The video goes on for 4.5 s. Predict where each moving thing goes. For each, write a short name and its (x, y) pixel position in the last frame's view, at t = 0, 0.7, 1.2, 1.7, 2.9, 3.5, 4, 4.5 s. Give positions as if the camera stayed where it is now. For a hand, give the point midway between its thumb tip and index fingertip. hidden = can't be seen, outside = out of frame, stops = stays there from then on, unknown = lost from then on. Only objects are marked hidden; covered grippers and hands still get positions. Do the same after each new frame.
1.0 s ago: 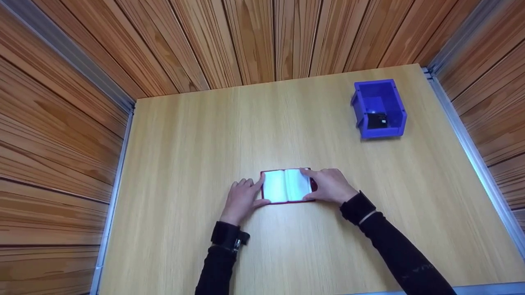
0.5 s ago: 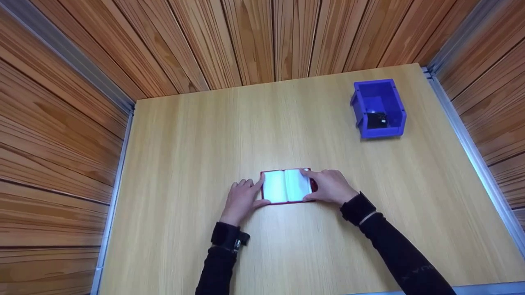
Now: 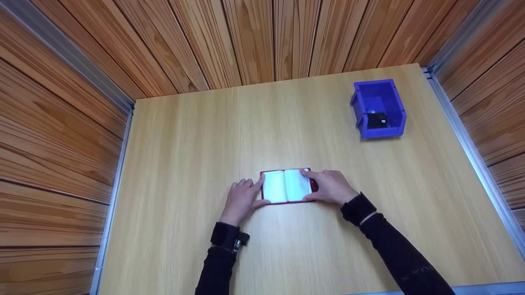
white notebook page: (299, 185) (298, 185) (298, 185) (298, 185) (288, 185) (274, 186) stops
right hand: (305, 186) (306, 186) (306, 186) (305, 185) (298, 188) (281, 184) (278, 187) unknown

